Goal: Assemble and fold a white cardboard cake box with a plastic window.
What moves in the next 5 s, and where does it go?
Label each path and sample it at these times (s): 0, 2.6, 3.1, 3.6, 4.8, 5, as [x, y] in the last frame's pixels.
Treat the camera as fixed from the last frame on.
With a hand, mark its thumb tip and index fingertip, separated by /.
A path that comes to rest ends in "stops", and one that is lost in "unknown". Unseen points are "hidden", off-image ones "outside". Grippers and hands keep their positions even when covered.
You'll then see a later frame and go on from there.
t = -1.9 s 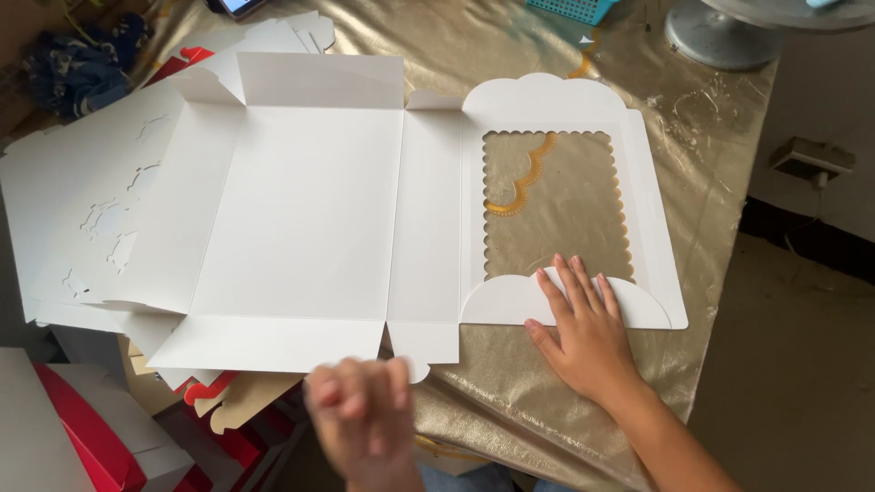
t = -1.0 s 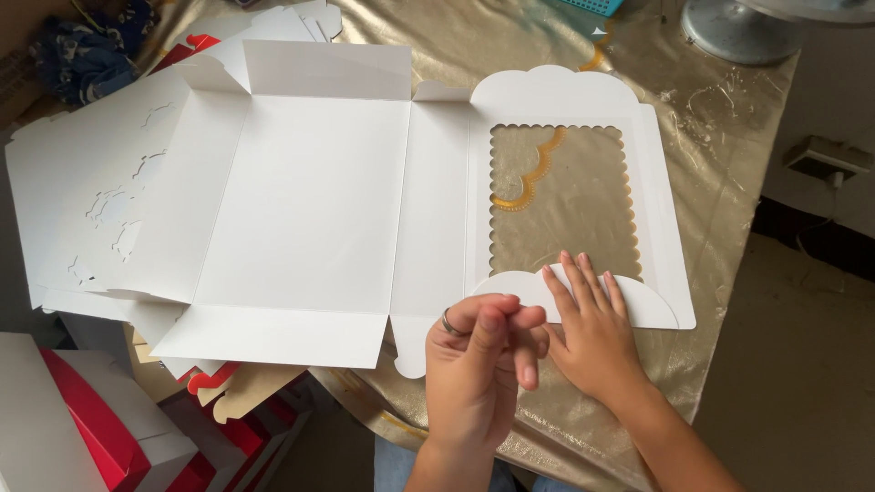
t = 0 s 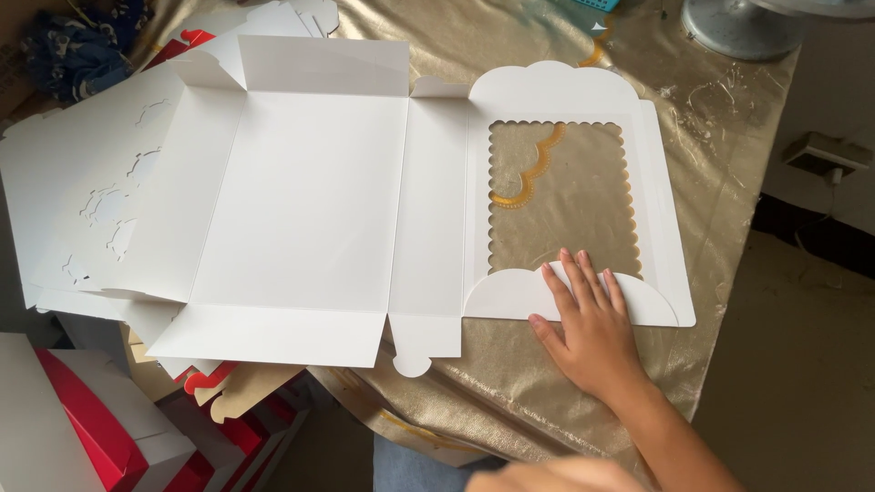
right hand: [535, 317]/[548, 266] [536, 315]/[550, 264] [536, 319]/[549, 268] [542, 323]/[556, 269] [640, 300]/[658, 298] [633, 302]/[653, 301]

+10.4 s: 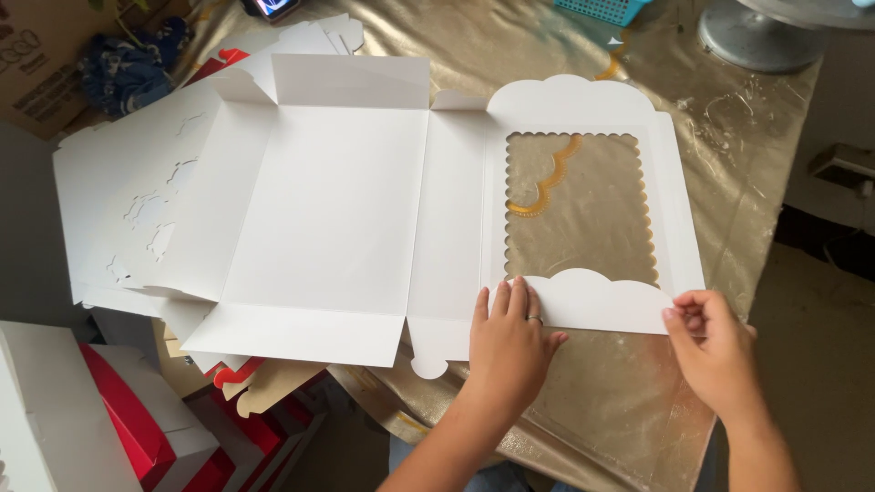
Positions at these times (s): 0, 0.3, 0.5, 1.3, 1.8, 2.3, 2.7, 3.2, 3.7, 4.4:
left hand: [560, 332]/[521, 281] [535, 322]/[520, 287] [525, 324]/[518, 288] [520, 326]/[520, 278] [512, 322]/[508, 275] [479, 306]/[484, 267] [474, 303]/[489, 278] [495, 312]/[504, 285] [485, 306]/[502, 283] [474, 310]/[502, 282]
right hand: [662, 313]/[681, 303] [684, 316]/[698, 309] [674, 319]/[689, 321] [695, 325]/[702, 318] [695, 323]/[697, 317] [695, 324]/[697, 321] [697, 323]/[697, 322] [694, 322]/[697, 320] [683, 324]/[696, 320] [655, 334]/[669, 329]

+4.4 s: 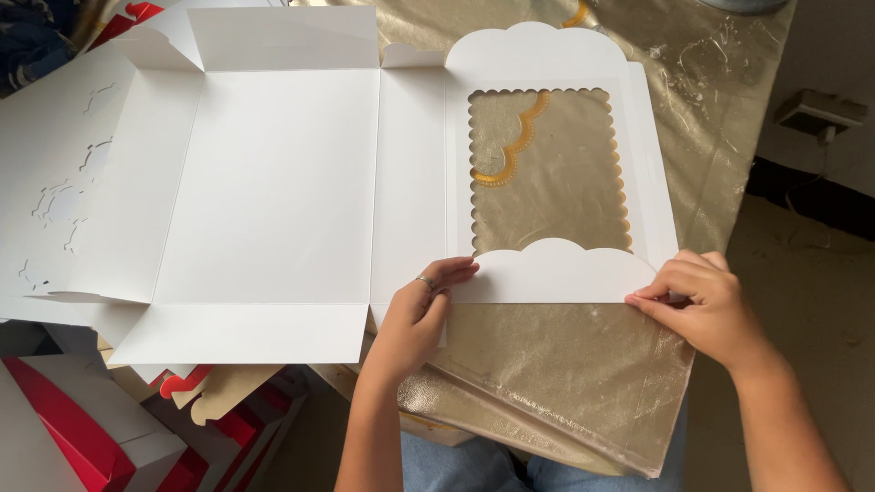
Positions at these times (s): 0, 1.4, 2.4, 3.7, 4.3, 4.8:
left hand: [443, 296]/[472, 264] [453, 295]/[473, 264] [446, 286]/[445, 236] [456, 275]/[447, 241] [460, 279]/[459, 247] [459, 284]/[463, 254]
right hand: [631, 306]/[644, 301] [621, 296]/[640, 311] [524, 295]/[540, 300] [722, 317]/[716, 307] [728, 331]/[707, 329] [690, 306]/[692, 306]

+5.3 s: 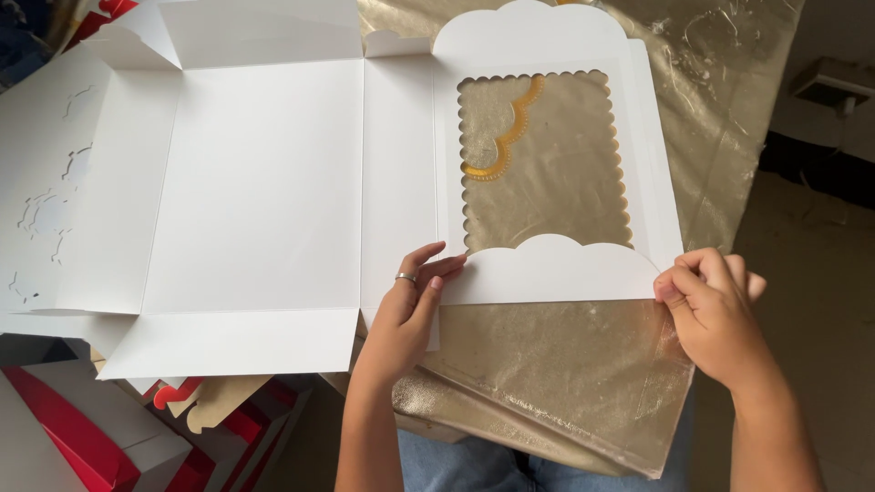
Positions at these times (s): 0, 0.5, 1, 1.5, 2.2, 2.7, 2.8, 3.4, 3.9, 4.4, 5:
white cardboard cake box with window: [387, 182] [384, 181] [387, 180] [378, 182] [373, 179] [370, 181] [370, 181] [372, 182] [374, 186] [379, 185] [351, 196]
left hand: [440, 278]/[448, 246] [436, 278]/[444, 246] [438, 281]/[447, 248] [434, 280]/[442, 247] [425, 276]/[436, 242] [417, 279]/[429, 243] [415, 279]/[423, 243] [403, 273]/[383, 230] [401, 272]/[383, 232] [415, 273]/[407, 234] [243, 438]/[195, 441]
right hand: [662, 288]/[662, 291] [676, 282]/[676, 288] [661, 289]/[657, 291] [639, 287]/[628, 291] [551, 295]/[553, 296] [507, 304]/[511, 303] [503, 303]/[505, 303] [458, 308]/[458, 305] [473, 280]/[481, 283] [703, 169]/[676, 196] [692, 211]/[684, 185]

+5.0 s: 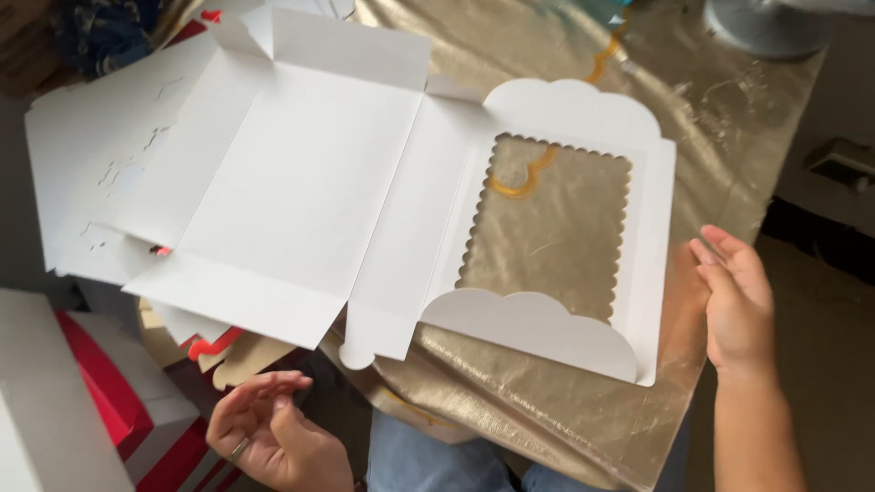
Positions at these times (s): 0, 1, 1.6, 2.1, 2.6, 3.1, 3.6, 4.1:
white cardboard cake box with window: [407, 202] [407, 253] [439, 229] [463, 193] stops
left hand: [283, 394]/[247, 387] [261, 352]/[194, 345] [329, 293]/[303, 262] [352, 239]/[334, 213] [412, 246]/[381, 206] [426, 248]/[394, 210] stops
right hand: [707, 259]/[702, 235] [623, 467]/[643, 428] [653, 396]/[687, 361] [641, 344]/[693, 335] [632, 328]/[700, 309] [669, 309]/[701, 300] [651, 323]/[677, 270] [593, 334]/[595, 277]

